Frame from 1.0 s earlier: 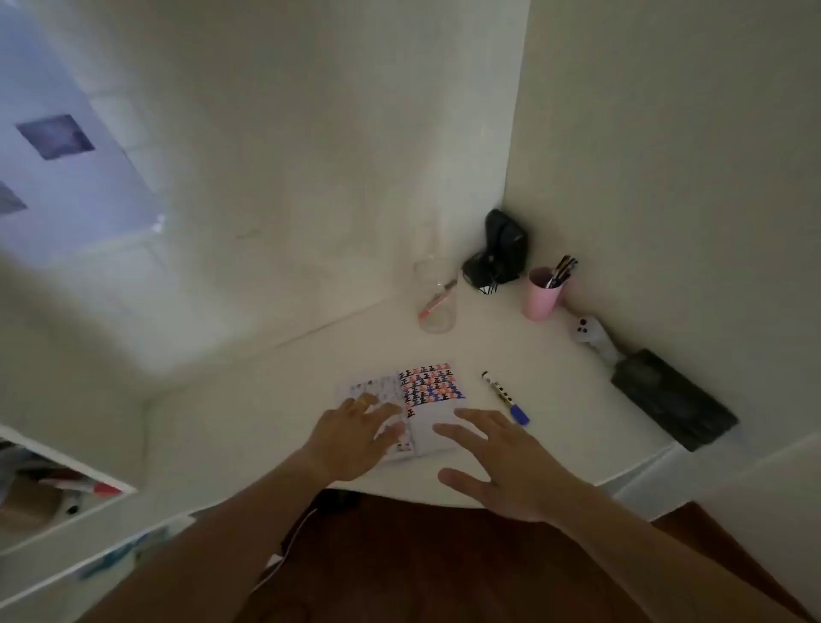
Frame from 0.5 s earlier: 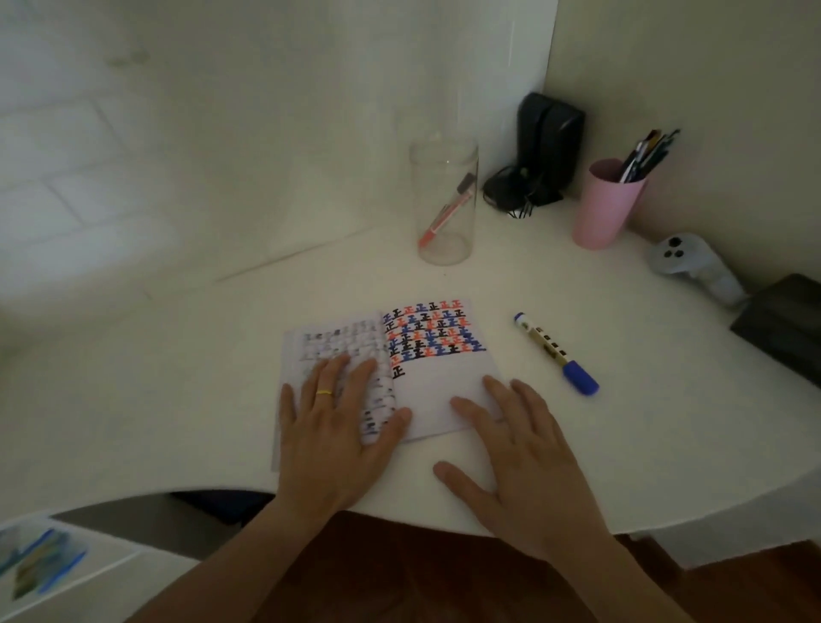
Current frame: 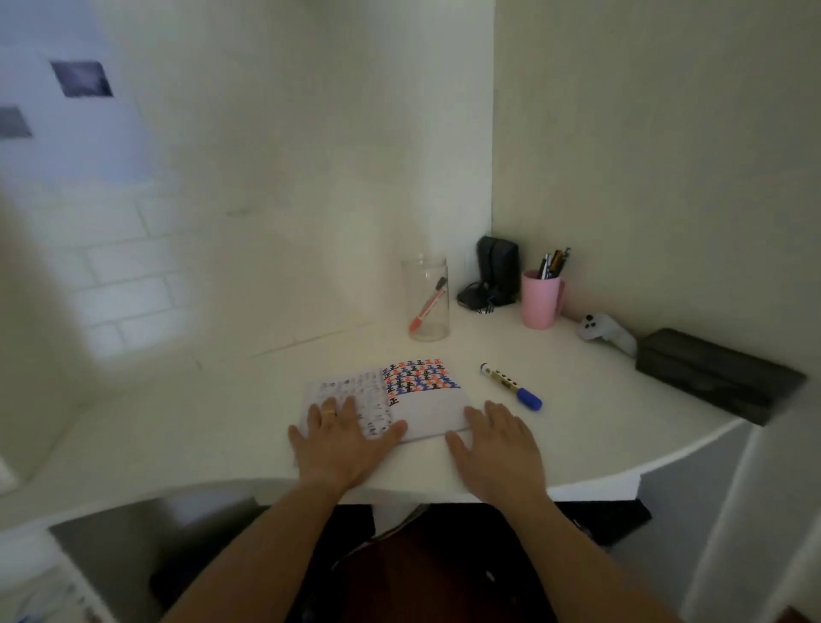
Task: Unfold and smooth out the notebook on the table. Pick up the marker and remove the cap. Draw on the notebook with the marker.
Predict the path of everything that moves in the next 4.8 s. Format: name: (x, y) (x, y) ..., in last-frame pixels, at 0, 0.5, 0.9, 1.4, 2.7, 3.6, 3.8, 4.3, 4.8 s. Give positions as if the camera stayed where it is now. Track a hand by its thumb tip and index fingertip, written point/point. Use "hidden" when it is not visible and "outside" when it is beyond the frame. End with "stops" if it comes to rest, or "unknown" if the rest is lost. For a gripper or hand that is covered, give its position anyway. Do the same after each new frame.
white marker with blue end: (505, 382) (499, 377) (452, 344) (438, 357) (457, 341) (442, 368) (441, 369) (444, 366) (440, 371)
blue marker cap: (529, 399) (481, 390) (446, 383) (405, 375) (370, 338) (393, 383) stops
left hand: (403, 421)/(349, 398) (404, 424)/(352, 404) (393, 363)/(400, 354) (386, 362)/(396, 363) (363, 335)/(362, 351) (384, 375)/(390, 381) stops
right hand: (451, 430)/(469, 404) (492, 411)/(489, 386) (452, 351)/(446, 324) (408, 359)/(414, 360) (432, 340)/(428, 344) (412, 381)/(411, 382) stops

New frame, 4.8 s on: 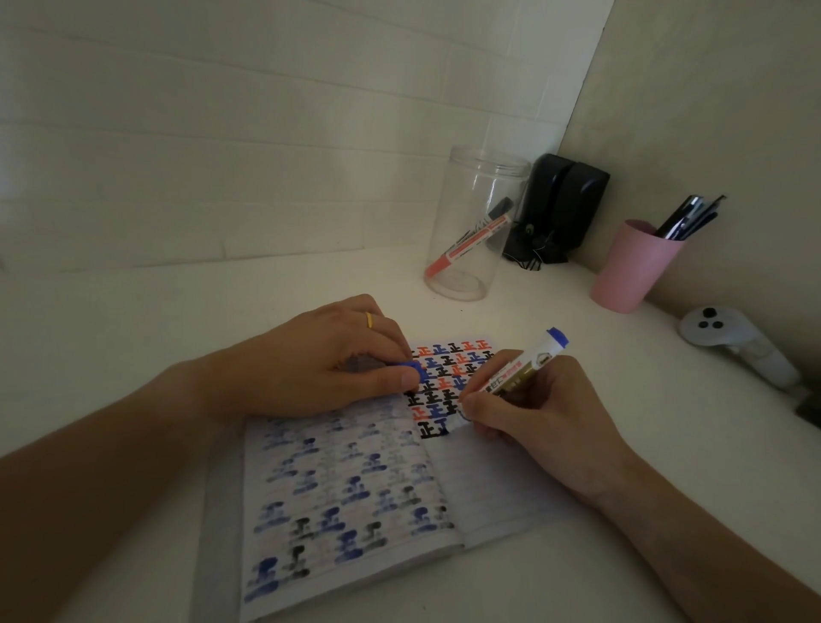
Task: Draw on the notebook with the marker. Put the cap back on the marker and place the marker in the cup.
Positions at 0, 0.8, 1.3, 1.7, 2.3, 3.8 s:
white marker with blue end: (514, 372) (515, 292) (500, 301) (482, 310) (468, 338) (463, 225)
blue marker cap: (409, 370) (387, 308) (384, 302) (402, 313) (392, 304) (492, 198)
left hand: (416, 372)/(418, 375) (396, 296)/(416, 278) (386, 304)/(396, 280) (402, 309)/(409, 286) (398, 282)/(406, 294) (352, 270)/(349, 264)
right hand: (464, 399)/(466, 402) (502, 276)/(490, 263) (503, 301)/(487, 292) (480, 308)/(465, 297) (448, 341)/(458, 326) (518, 147)/(509, 168)

